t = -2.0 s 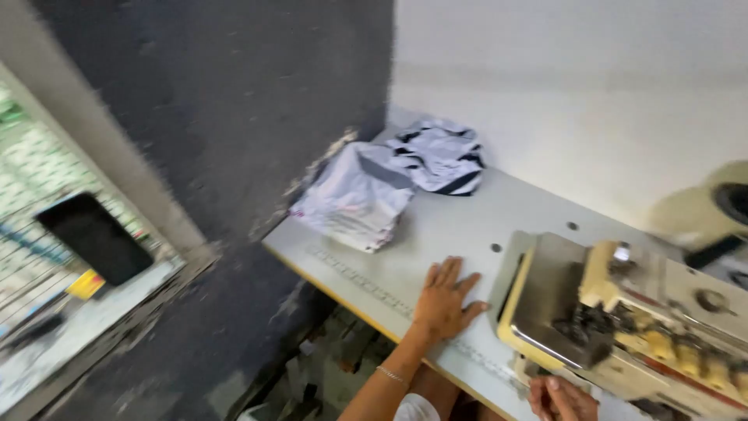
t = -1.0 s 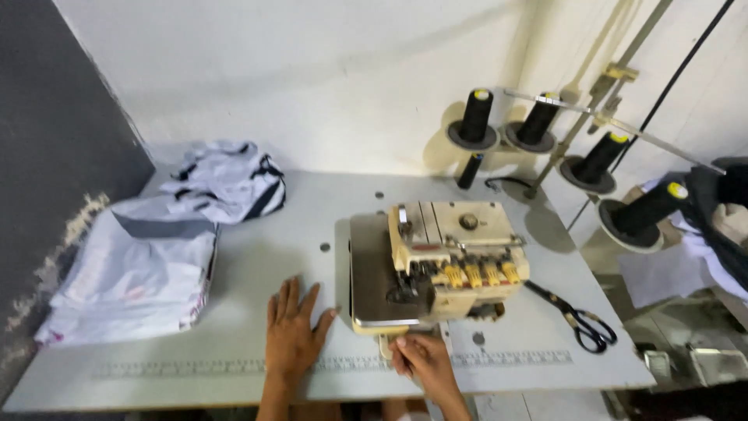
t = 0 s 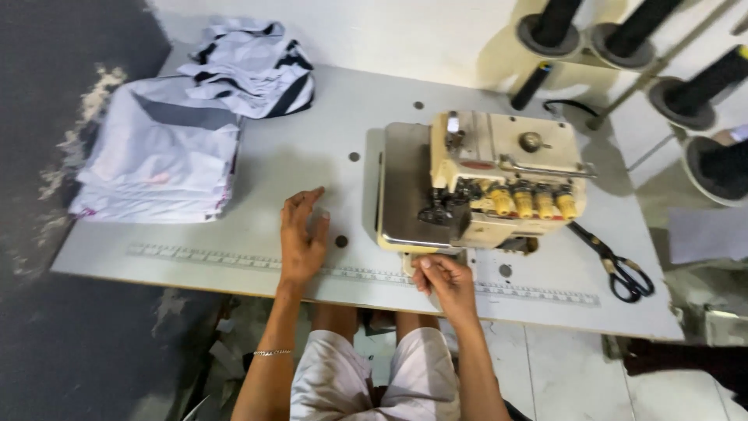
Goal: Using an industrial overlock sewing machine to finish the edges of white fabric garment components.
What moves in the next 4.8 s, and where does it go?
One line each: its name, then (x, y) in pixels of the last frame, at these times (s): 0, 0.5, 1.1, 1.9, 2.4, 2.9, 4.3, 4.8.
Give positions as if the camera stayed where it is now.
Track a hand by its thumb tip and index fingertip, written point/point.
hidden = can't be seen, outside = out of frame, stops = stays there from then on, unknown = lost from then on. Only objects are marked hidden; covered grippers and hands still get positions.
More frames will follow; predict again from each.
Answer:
white and gray garment piece with red logo: (164, 136) (164, 136) (164, 136) (164, 136) (164, 136) (164, 136) (232, 176) (255, 177)
left hand: (322, 213)/(323, 190) (299, 227)/(312, 199) (310, 218)/(315, 210) (333, 219)/(311, 242) (312, 212)/(316, 251) (131, 160)/(111, 145) (276, 226)/(266, 205) (306, 195)/(274, 167)

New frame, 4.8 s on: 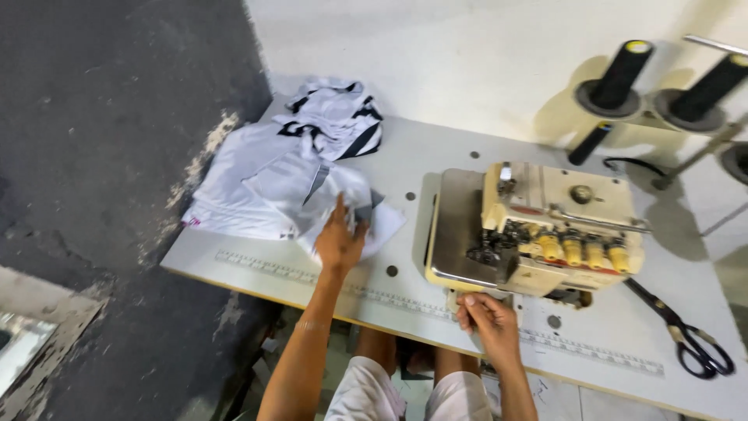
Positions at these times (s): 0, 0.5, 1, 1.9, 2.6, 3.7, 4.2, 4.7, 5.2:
white and gray garment piece with red logo: (325, 206) (377, 217) (366, 228) (359, 269) (368, 208) (330, 202) (337, 205) (340, 203) (324, 192)
left hand: (366, 225)/(342, 198) (349, 278)/(370, 259) (406, 254)/(395, 238) (397, 214)/(396, 217) (337, 39)/(339, 46) (400, 276)/(375, 245) (364, 266)/(353, 246) (357, 242)/(356, 237) (233, 147)/(223, 140)
right hand: (467, 300)/(457, 302) (470, 298)/(459, 301) (465, 296)/(456, 299) (401, 309)/(418, 300) (409, 306)/(418, 290) (419, 351)/(422, 337) (506, 324)/(503, 320) (516, 318)/(510, 312) (515, 315)/(507, 311)

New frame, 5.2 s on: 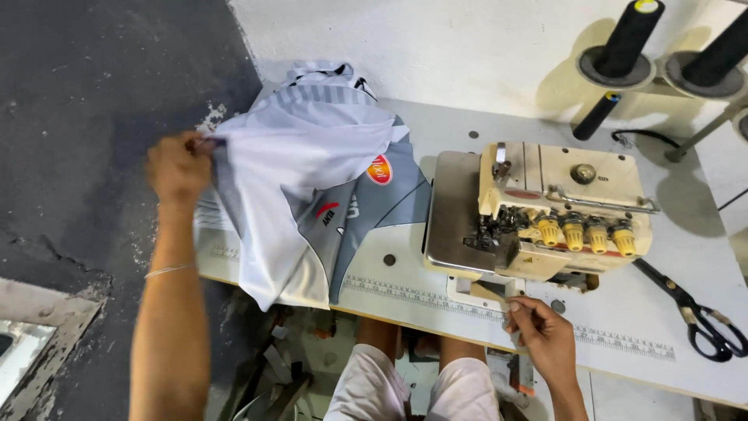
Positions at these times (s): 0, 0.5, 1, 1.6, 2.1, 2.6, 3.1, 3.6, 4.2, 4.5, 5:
white and gray garment piece with red logo: (313, 187) (316, 190) (310, 199) (301, 210) (300, 219) (293, 214) (288, 215) (293, 213) (289, 213) (300, 219) (291, 224)
left hand: (214, 146)/(204, 138) (304, 181)/(299, 185) (417, 226)/(413, 213) (343, 291)/(341, 295) (316, 143)/(306, 130) (389, 211)/(390, 208) (375, 198)/(377, 192) (352, 175)/(359, 185) (343, 211)/(345, 195) (375, 247)/(379, 222) (383, 218)/(377, 209)
right hand: (515, 305)/(507, 301) (513, 303)/(505, 299) (515, 303)/(508, 299) (376, 302)/(379, 288) (343, 296)/(344, 278) (349, 295)/(347, 276) (349, 294)/(349, 278) (350, 288)/(361, 271) (349, 291)/(358, 276) (367, 279)/(375, 270) (370, 272)/(376, 276)

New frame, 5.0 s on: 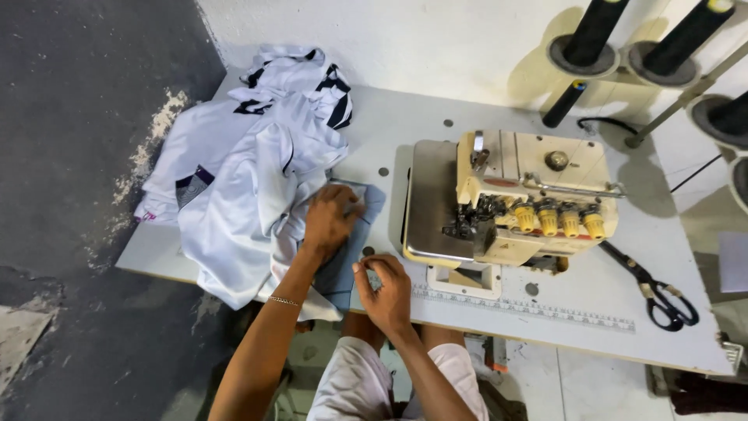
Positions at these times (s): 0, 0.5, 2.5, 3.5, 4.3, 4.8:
white and gray garment piece with red logo: (267, 218) (264, 215) (431, 193) (360, 199) (339, 226) (336, 216)
left hand: (363, 208)/(356, 198) (367, 181)/(369, 178) (143, 6)/outside (457, 309)/(464, 285) (299, 196)/(310, 162) (446, 258)/(450, 254)
right hand: (353, 263)/(359, 267) (353, 262)/(357, 270) outside (483, 308)/(464, 281) (465, 258)/(465, 233) (461, 269)/(455, 264)

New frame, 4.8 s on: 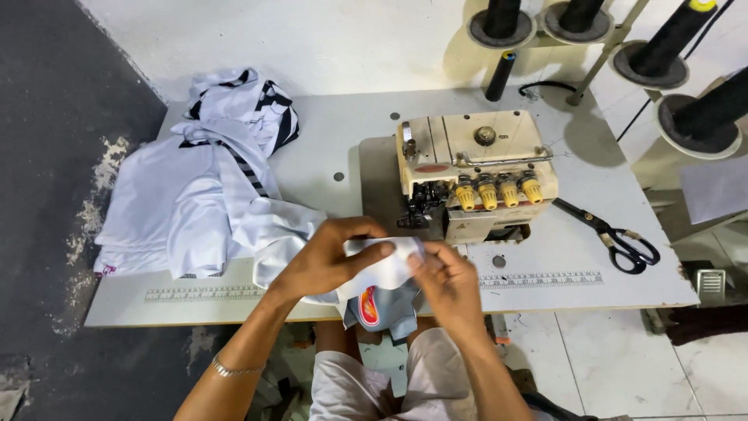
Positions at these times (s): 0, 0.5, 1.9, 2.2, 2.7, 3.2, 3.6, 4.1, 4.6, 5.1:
white and gray garment piece with red logo: (278, 232) (287, 233) (285, 240) (285, 240) (282, 241) (288, 243) stops
left hand: (389, 252)/(394, 248) (401, 222)/(403, 215) (399, 235)/(391, 218) (403, 231)/(392, 214) (403, 220)/(388, 202) (366, 236)/(362, 211) (404, 248)/(409, 239) (406, 250)/(412, 238) stops
right hand: (414, 259)/(410, 255) (404, 258)/(407, 267) (400, 272)/(404, 282) (406, 267)/(412, 278) (406, 257)/(413, 269) (405, 255)/(414, 267) (405, 263)/(411, 273) (400, 279)/(400, 268) (398, 279)/(400, 276) (399, 284)/(401, 276)

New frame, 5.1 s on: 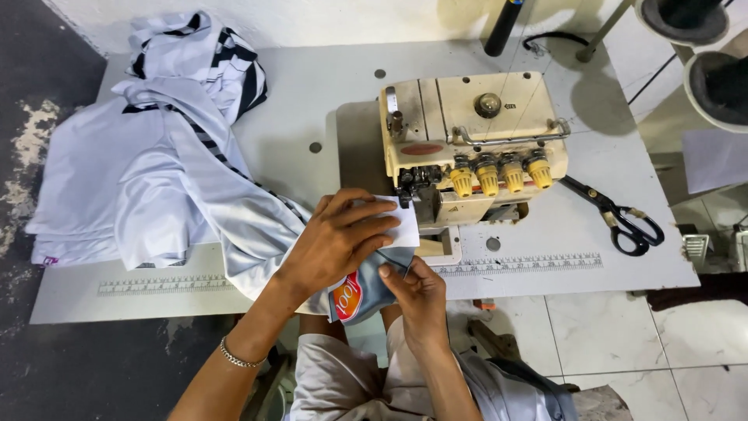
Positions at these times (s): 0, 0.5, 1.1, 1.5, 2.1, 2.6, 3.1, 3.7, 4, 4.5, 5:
white and gray garment piece with red logo: (251, 227) (251, 230) (253, 232) (252, 229) (253, 229) (256, 221) (248, 215) (268, 247) (266, 251) (273, 252) (278, 260)
left hand: (388, 239)/(397, 222) (388, 239)/(397, 221) (388, 233)/(400, 219) (386, 228)/(398, 214) (379, 221)/(396, 217) (381, 215)/(397, 207) (358, 170)/(382, 148) (315, 333)/(311, 318) (306, 303)/(307, 297) (337, 319)/(356, 316) (382, 323)/(380, 289)
right hand: (383, 268)/(384, 259) (385, 270)/(386, 254) (386, 267)/(386, 252) (383, 265)/(382, 247) (380, 269)/(381, 268) (381, 271)/(389, 275) (360, 272)/(360, 254) (407, 278)/(399, 263) (410, 283)/(394, 267) (405, 288)/(407, 312) (420, 294)/(423, 334)

